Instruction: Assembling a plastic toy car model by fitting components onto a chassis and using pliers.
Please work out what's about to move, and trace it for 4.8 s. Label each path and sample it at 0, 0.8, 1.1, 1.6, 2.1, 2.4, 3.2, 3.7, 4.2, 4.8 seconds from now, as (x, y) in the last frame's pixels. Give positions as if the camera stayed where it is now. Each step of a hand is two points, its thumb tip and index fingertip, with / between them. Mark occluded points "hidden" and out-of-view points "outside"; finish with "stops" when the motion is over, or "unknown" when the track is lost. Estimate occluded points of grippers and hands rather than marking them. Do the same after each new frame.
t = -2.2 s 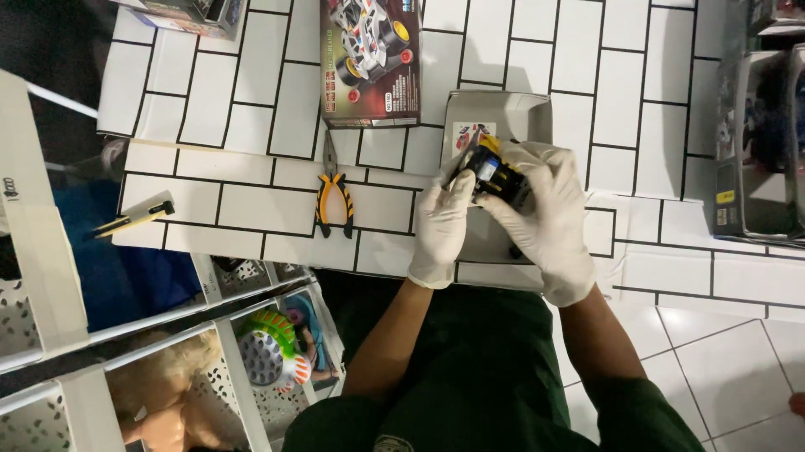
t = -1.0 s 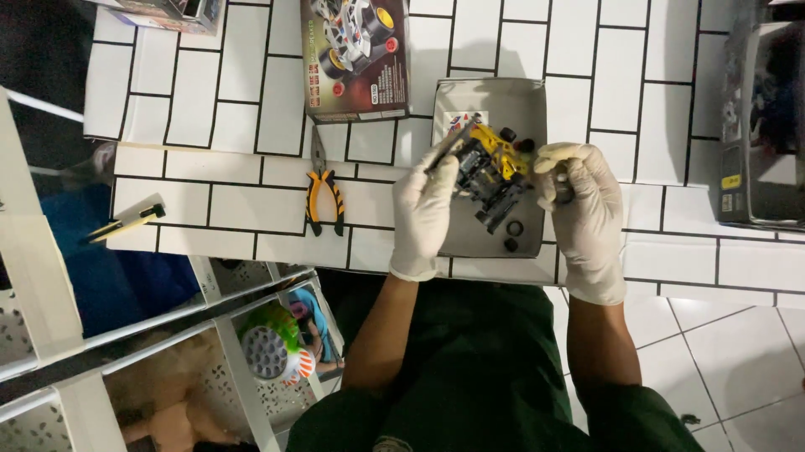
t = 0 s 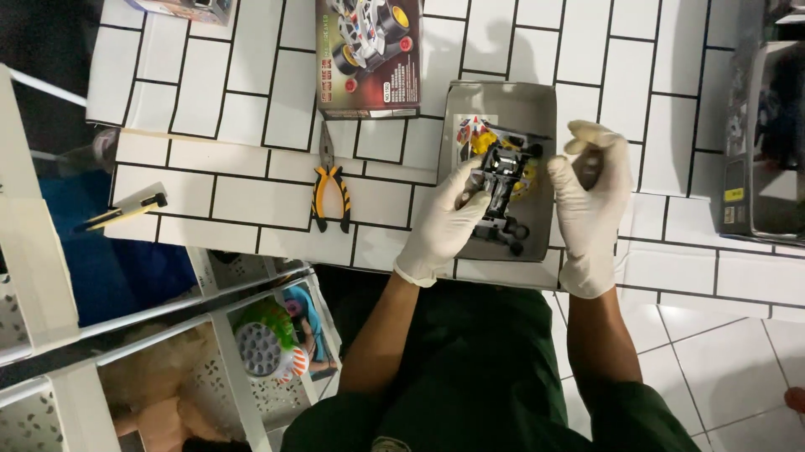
black toy car chassis: (501, 182) (500, 183) (494, 181) (481, 177) (479, 164) (481, 169) (490, 171) (517, 168) (516, 153) (496, 152)
left hand: (487, 192)/(483, 158) (496, 195)/(488, 150) (495, 196)/(485, 152) (480, 191)/(467, 153) (476, 184)/(465, 141) (484, 190)/(472, 147) (493, 196)/(488, 155) (513, 200)/(517, 143) (508, 201)/(517, 149) (501, 177)/(478, 135)
right hand: (541, 152)/(572, 126) (502, 180)/(516, 161) (515, 171)/(517, 174) (512, 168)/(510, 165) (523, 172)/(523, 157) (507, 176)/(506, 157) (511, 179)/(516, 172) (518, 161)/(525, 161) (569, 158)/(565, 144) (574, 158)/(578, 123)

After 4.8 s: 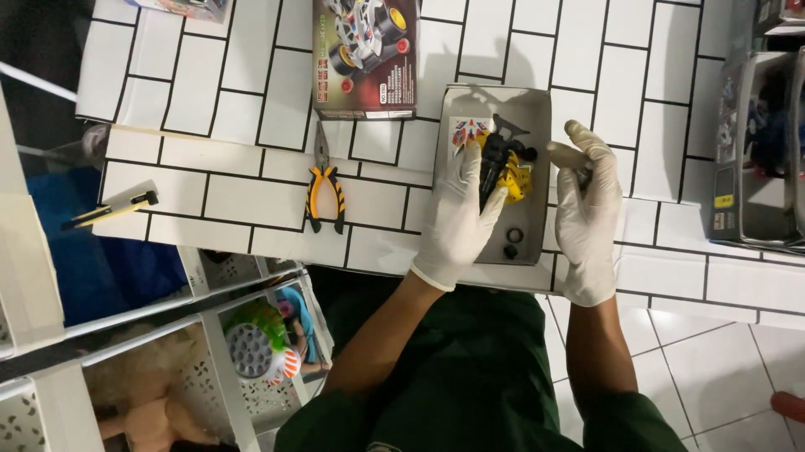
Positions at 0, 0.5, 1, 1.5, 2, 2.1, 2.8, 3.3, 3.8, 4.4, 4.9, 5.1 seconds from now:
black toy car chassis: (494, 163) (458, 178) stops
yellow and black pliers: (324, 181) (326, 178) (338, 161) (479, 175) (492, 164) (515, 178) (539, 207) (531, 216) (521, 235) (540, 200) (336, 171) (322, 174)
small silver and blue motor: (575, 177) (574, 177) (562, 175) (492, 196) (506, 201) (517, 212) (470, 184) (470, 190) (497, 215) (523, 239) stops
left hand: (497, 184)/(475, 141) (347, 197)/(301, 156) (352, 185)/(364, 161) (484, 198)/(487, 183) (498, 210)/(492, 192) (512, 212)/(503, 194) (478, 194)/(468, 175) (489, 201)/(479, 161) (501, 175)/(504, 176) (521, 187)/(518, 167) (341, 171)/(330, 152) (328, 174)/(320, 155)
right hand: (569, 167)/(574, 132) (558, 166)/(565, 127) (537, 169)/(601, 105) (489, 195)/(514, 139) (464, 214)/(483, 185) (473, 212)/(504, 187) (532, 232)/(549, 232) (524, 234)/(536, 232) (511, 248)/(529, 253) (522, 207)/(542, 217) (513, 171)/(517, 152) (503, 159)/(507, 128)

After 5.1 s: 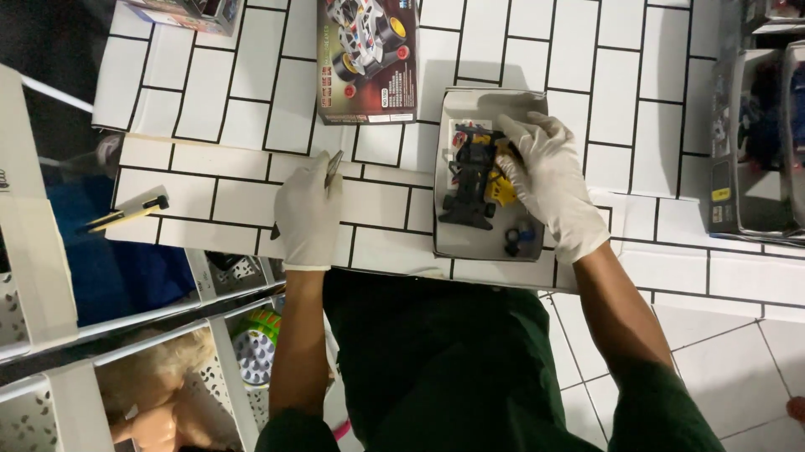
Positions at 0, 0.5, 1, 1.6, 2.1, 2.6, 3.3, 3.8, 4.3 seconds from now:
black toy car chassis: (473, 176) (471, 195) (491, 166) (473, 109) (487, 118) (491, 121) (494, 118) (474, 122) (483, 123)
yellow and black pliers: (330, 176) (332, 170) (310, 196) stops
left hand: (335, 176)/(327, 158) (338, 177)/(336, 151) (429, 189)/(416, 145) (466, 139)/(452, 120) (473, 134)/(468, 123) (474, 139)/(474, 131) (478, 137)/(474, 127) (458, 134)/(452, 123) (472, 135)/(464, 125)
right hand: (505, 159)/(508, 130) (497, 175)/(495, 146) (518, 137)/(518, 111) (475, 168)/(477, 154) (475, 180)/(481, 160) (476, 183)/(486, 164) (484, 177)/(496, 166) (500, 173)/(506, 159) (486, 168)/(491, 168)

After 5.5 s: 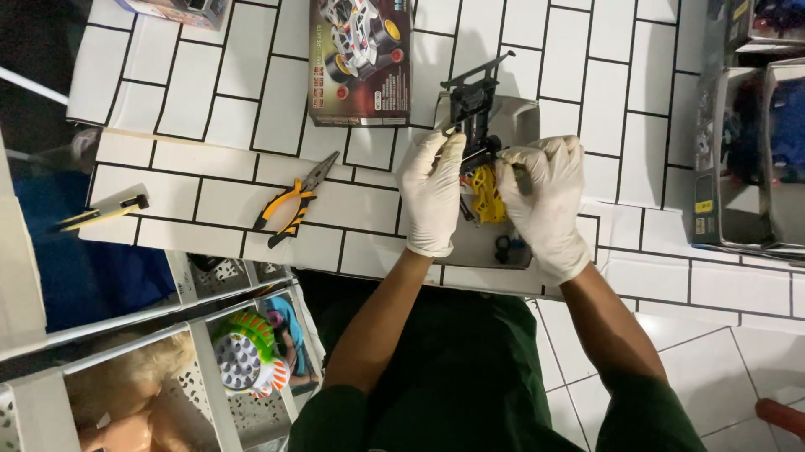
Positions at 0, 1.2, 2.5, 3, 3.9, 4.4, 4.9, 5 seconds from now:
black toy car chassis: (473, 113) (494, 136) (452, 163) stops
black wheel with metal axle: (506, 161) (527, 172) (512, 194) (530, 178) (506, 227) (521, 191) stops
small black wheel: hidden (459, 178) (467, 201) (469, 189) hidden hidden (477, 194) (474, 193)
left hand: (467, 138)/(455, 131) (482, 182)/(475, 168) (496, 186)/(490, 182) (482, 183)/(488, 176) (463, 183)/(471, 164) (457, 177)/(467, 150) (485, 198)/(477, 157) (478, 189)/(480, 166)
right hand: (508, 157)/(512, 162) (496, 169)/(507, 173) (496, 193)/(497, 184) (536, 174)/(524, 164) (482, 225)/(481, 218) (527, 200)/(530, 174) (476, 195)/(486, 187) (477, 200)/(490, 188)

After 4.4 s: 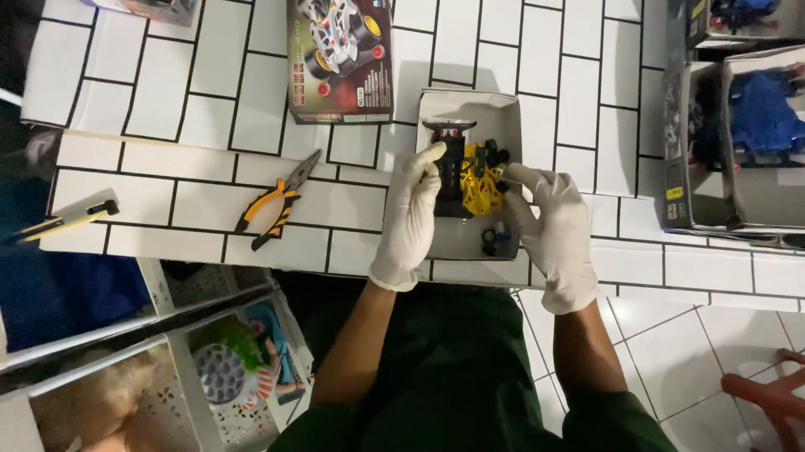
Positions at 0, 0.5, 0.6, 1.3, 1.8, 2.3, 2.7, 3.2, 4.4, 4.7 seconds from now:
black wheel with metal axle: (503, 186) (503, 189) (503, 190) (502, 194) (494, 196) (485, 198) (494, 199) (511, 185) stops
small black wheel: hidden (462, 190) (458, 189) (438, 183) (438, 198) (439, 212) (459, 212) (431, 198) hidden hidden
left hand: (442, 174)/(450, 147) (470, 193)/(461, 153) (463, 184)/(463, 162) (445, 182)/(429, 175) (463, 191)/(445, 182) (472, 196)/(459, 190) (486, 196)/(477, 199) (446, 188)/(436, 183) (422, 187)/(410, 159) (429, 183)/(423, 164)
right hand: (509, 194)/(512, 169) (461, 191)/(470, 183) (463, 196)/(475, 183) (506, 176)/(503, 172) (461, 199)/(462, 177) (467, 193)/(479, 194) (485, 196)/(493, 197) (522, 180)/(505, 168) (488, 102)/(488, 99) (514, 58)/(519, 67)

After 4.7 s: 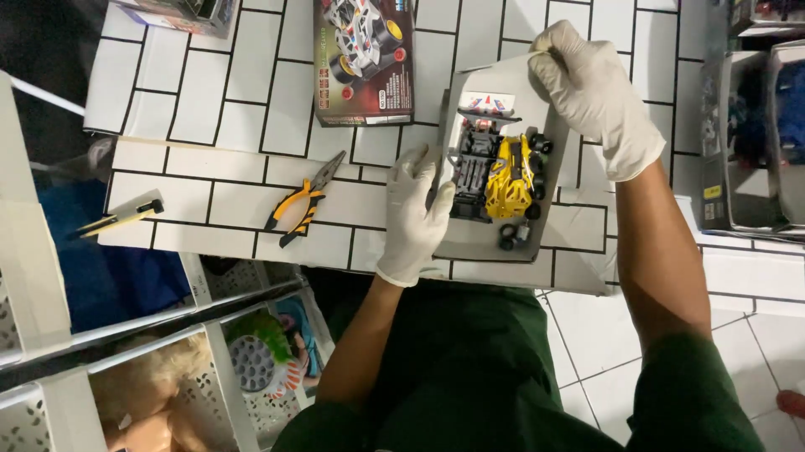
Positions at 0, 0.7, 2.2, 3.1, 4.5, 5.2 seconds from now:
grey cardboard box tray: (502, 166) (442, 212) hidden hidden hidden hidden
printed toy car box lid: (553, 188) (517, 159) (489, 154) (483, 152) (476, 145) (493, 147)
left hand: (448, 182)/(442, 163) (379, 207)/(378, 170) (450, 239)/(438, 172) (435, 240)/(443, 193) (442, 230)/(450, 194) (445, 229)/(472, 196)
right hand: (535, 55)/(540, 64) (538, 108)/(526, 116) (498, 236)/(502, 215) (504, 240)/(511, 199) (516, 228)/(527, 219) (538, 237)/(553, 218)

